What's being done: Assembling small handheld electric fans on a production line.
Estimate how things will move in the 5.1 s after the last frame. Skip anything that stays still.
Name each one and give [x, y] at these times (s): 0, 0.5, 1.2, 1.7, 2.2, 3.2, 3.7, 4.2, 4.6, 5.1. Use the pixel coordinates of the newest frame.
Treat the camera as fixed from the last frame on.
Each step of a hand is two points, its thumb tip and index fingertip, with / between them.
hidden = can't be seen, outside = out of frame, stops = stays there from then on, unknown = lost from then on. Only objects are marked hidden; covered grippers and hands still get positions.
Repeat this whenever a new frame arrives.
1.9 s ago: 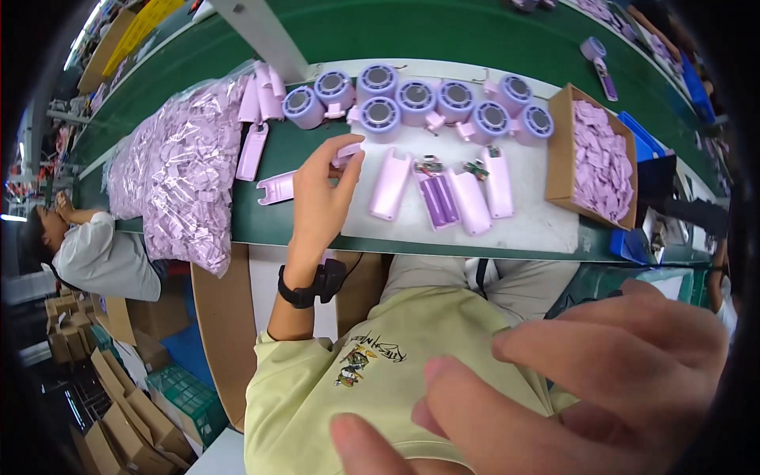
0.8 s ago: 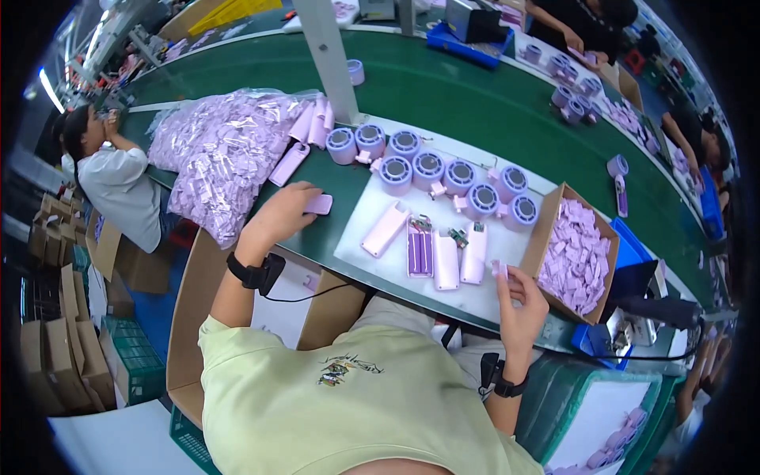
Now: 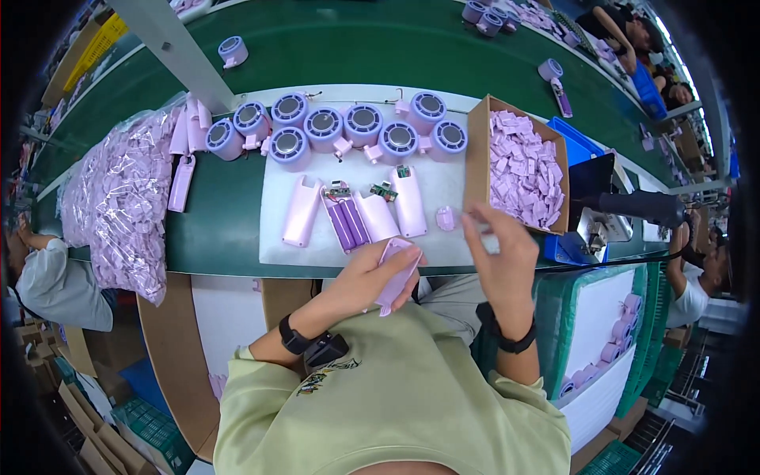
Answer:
pink fan handle shell: [395, 273] [401, 258] [474, 221] [424, 288] [413, 288] [481, 271] [493, 252] [493, 254] [539, 259] [576, 271]
round purple fan head: [448, 139] [471, 144] [490, 173] [445, 209] [460, 218] [404, 188] [431, 170] [431, 180] [436, 189] [438, 196]
small pink hinge cover: hidden hidden hidden hidden hidden hidden [465, 216] [452, 223] [452, 238] [461, 237]
left hand: [414, 252]/[422, 267] [436, 225]/[442, 235] [443, 221]/[436, 209] [452, 264]/[459, 269] [454, 245]/[461, 263] [416, 252]/[446, 217] [448, 231]/[450, 196] [451, 247]/[457, 199] [450, 237]/[475, 214] [462, 227]/[476, 229]
right hand: [466, 217]/[480, 193] [465, 167]/[481, 136] [483, 188]/[514, 165] [440, 238]/[468, 175] [470, 254]/[469, 194] [501, 185]/[500, 172] [490, 217]/[496, 199] [458, 248]/[462, 225] [464, 261]/[469, 246] [467, 258]/[453, 258]

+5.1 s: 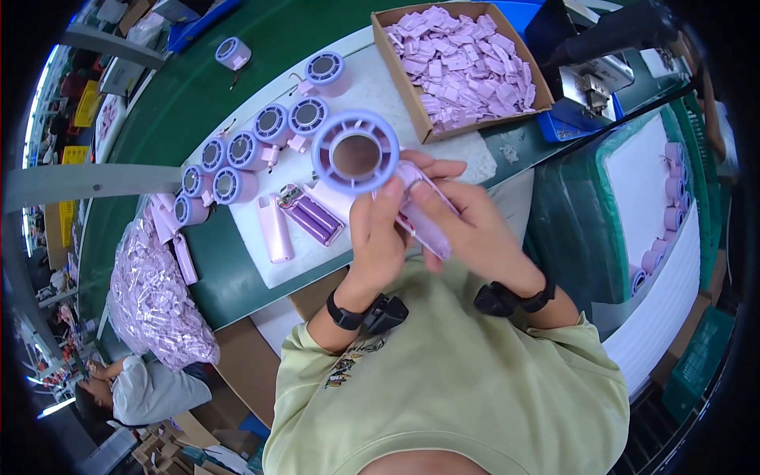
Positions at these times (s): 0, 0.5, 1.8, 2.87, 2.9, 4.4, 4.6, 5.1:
pink fan handle shell: [424, 216] [395, 227] [471, 231] [468, 232] [468, 232] [253, 63] stops
round purple fan head: [355, 152] [358, 115] [468, 127] [469, 128] [469, 128] [238, 37] stops
small pink hinge cover: [407, 178] [379, 177] [475, 181] [474, 182] [474, 183] hidden hidden hidden
black electric screwdriver: [617, 32] [645, 42] [628, 218] [617, 211] [617, 211] [611, 31] stops
round purple fan head: [233, 53] [233, 53] [233, 53] [233, 53] [233, 53] [233, 53] [233, 53] outside
left hand: [389, 173]/[428, 158] [351, 158]/[406, 160] [462, 159]/[491, 179] [464, 162]/[488, 175] [466, 162]/[489, 175] [178, 95]/[192, 89] [169, 222]/[176, 214] [195, 256]/[191, 260]
right hand: [426, 197]/[418, 202] [612, 23]/[617, 23] [705, 244]/[681, 207] [711, 239]/[684, 199] [711, 240]/[684, 200] [619, 113]/[639, 106] [486, 109]/[502, 70] outside

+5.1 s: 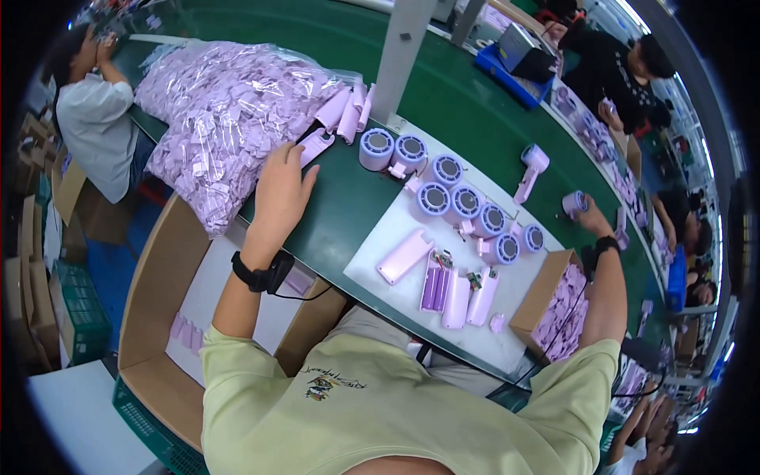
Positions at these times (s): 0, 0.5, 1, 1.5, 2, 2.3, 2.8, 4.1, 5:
black electric screwdriver: [641, 354] [641, 354] [641, 354] [641, 354] [641, 354] [641, 354] [641, 354] [641, 354] [628, 427]
pink fan handle shell: [313, 146] [330, 181] [475, 346] [471, 353] [484, 341] [475, 341] [473, 363] [518, 356] [485, 376]
round purple fan head: [576, 204] [582, 202] [539, 317] [535, 324] [533, 300] [523, 296] [526, 313] [555, 329] [550, 349]
small pink hinge cover: hidden hidden hidden hidden hidden hidden [493, 333] [514, 332] [493, 358]
left hand: [317, 164]/[307, 158] [332, 194]/[333, 170] [482, 352]/[494, 345] [489, 343]/[498, 349] [492, 325]/[509, 318] [480, 330]/[501, 320] [487, 341]/[497, 334] [526, 326]/[536, 327] [505, 347]/[497, 363]
right hand: [572, 208]/[586, 191] [573, 209]/[590, 189] [515, 328]/[544, 294] [564, 304]/[573, 296] [550, 289]/[562, 279] [560, 308]/[570, 300] [486, 360]/[497, 350] [491, 360]/[511, 350] [620, 409]/[624, 410]

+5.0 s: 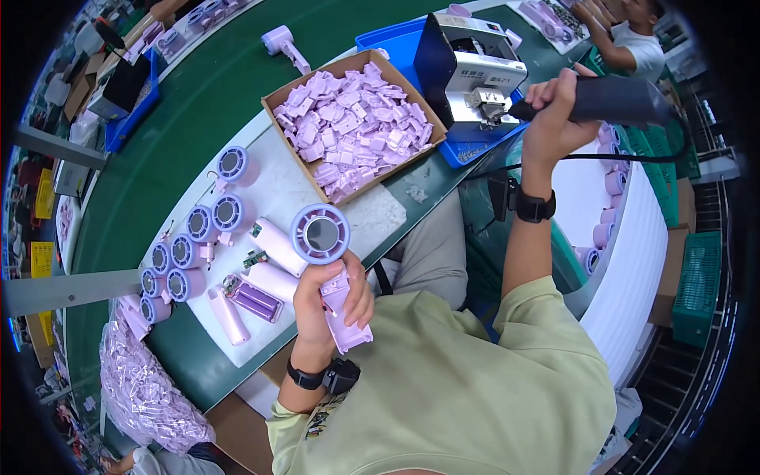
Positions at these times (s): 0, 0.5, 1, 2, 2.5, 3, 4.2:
black electric screwdriver: [600, 101] [594, 170] [460, 279] [502, 134] [322, 164] stops
pink fan handle shell: [344, 312] [379, 282] [390, 286] [294, 304] [272, 228] [165, 167] [199, 132]
round purple fan head: [319, 234] [349, 202] [351, 201] [214, 263] [181, 215] [142, 160] [177, 131]
small pink hinge cover: [335, 285] [373, 252] [381, 250] hidden hidden hidden hidden
pink handle with batteries and circuit board: [255, 299] [255, 299] [255, 299] [255, 299] [255, 299] [255, 299] [259, 318]
pink handle with batteries and circuit board: [273, 281] [273, 281] [273, 281] [273, 281] [273, 281] [273, 281] [278, 264]
left hand: [329, 261]/[350, 276] [366, 222]/[389, 236] [377, 219]/[402, 233] [269, 258]/[299, 235] [240, 292]/[246, 269] [274, 296]/[260, 309] [257, 313]/[260, 293]
right hand: [564, 72]/[570, 63] [605, 127]/[596, 102] [547, 209]/[526, 153] [511, 128]/[521, 96] [277, 211]/[295, 236] [172, 163]/[181, 143] [295, 273]/[281, 243]

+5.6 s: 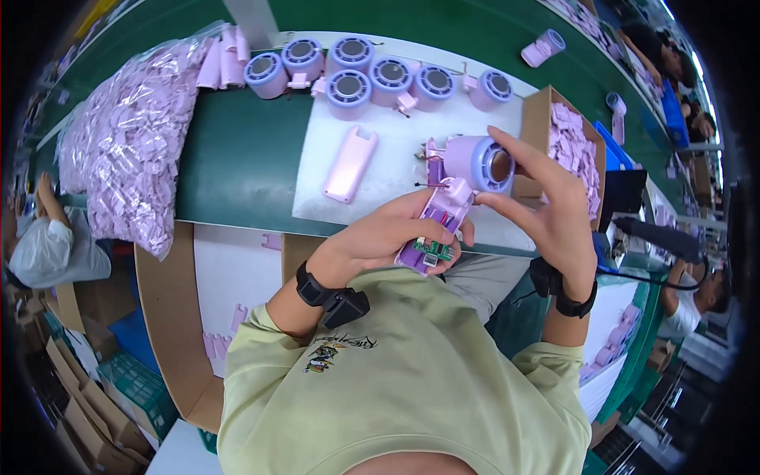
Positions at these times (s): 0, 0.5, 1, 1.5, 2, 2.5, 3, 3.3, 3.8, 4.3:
pink handle with batteries and circuit board: [435, 230] [447, 237] [452, 244] [448, 240] [443, 246] [445, 248] [446, 251] [461, 256] [487, 285] [509, 260]
round purple fan head: [480, 164] [476, 169] [468, 168] [466, 161] [477, 170] [484, 182] [485, 186] [485, 186] [478, 219] [459, 190]
small pink hinge cover: hidden [496, 195] [519, 198] [471, 201] [466, 211] [466, 219] [464, 220] [471, 230] [468, 232] [465, 234]
left hand: [448, 237]/[476, 205] [446, 217]/[481, 212] [451, 210]/[478, 206] [443, 222]/[469, 204] [447, 225]/[477, 215] [453, 229]/[478, 226] [455, 230]/[477, 230] [460, 244]/[478, 237] [472, 258]/[483, 234] [491, 248]/[506, 219]
right hand: [494, 195]/[506, 127] [503, 212]/[508, 179] [510, 218]/[517, 187] [467, 239]/[464, 205] [487, 239]/[490, 216] [490, 246]/[483, 226] [487, 251]/[478, 232] [486, 250]/[501, 228] [479, 259]/[504, 225] [471, 257]/[476, 219]

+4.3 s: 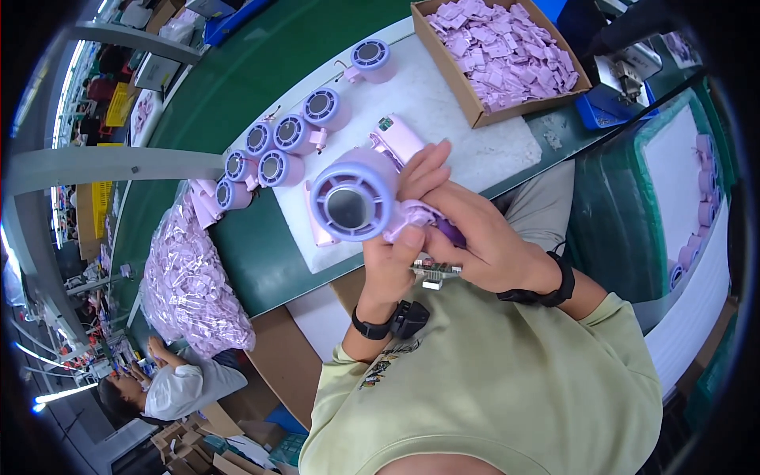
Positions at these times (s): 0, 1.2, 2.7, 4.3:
black electric screwdriver: [635, 24] [650, 19] [669, 180] [660, 184]
pink handle with batteries and circuit board: [437, 226] [451, 200] [520, 200] [520, 202]
round purple fan head: [354, 198] [377, 125] [490, 106] [492, 107]
small pink hinge cover: [410, 217] [426, 160] [515, 154] [510, 155]
left hand: [414, 226]/[437, 175] [415, 145]/[451, 141] [512, 131]/[541, 152] [518, 133]/[542, 156]
right hand: [425, 236]/[408, 199] [615, 19]/[652, 25] [724, 240]/[713, 162] [708, 236]/[694, 166]

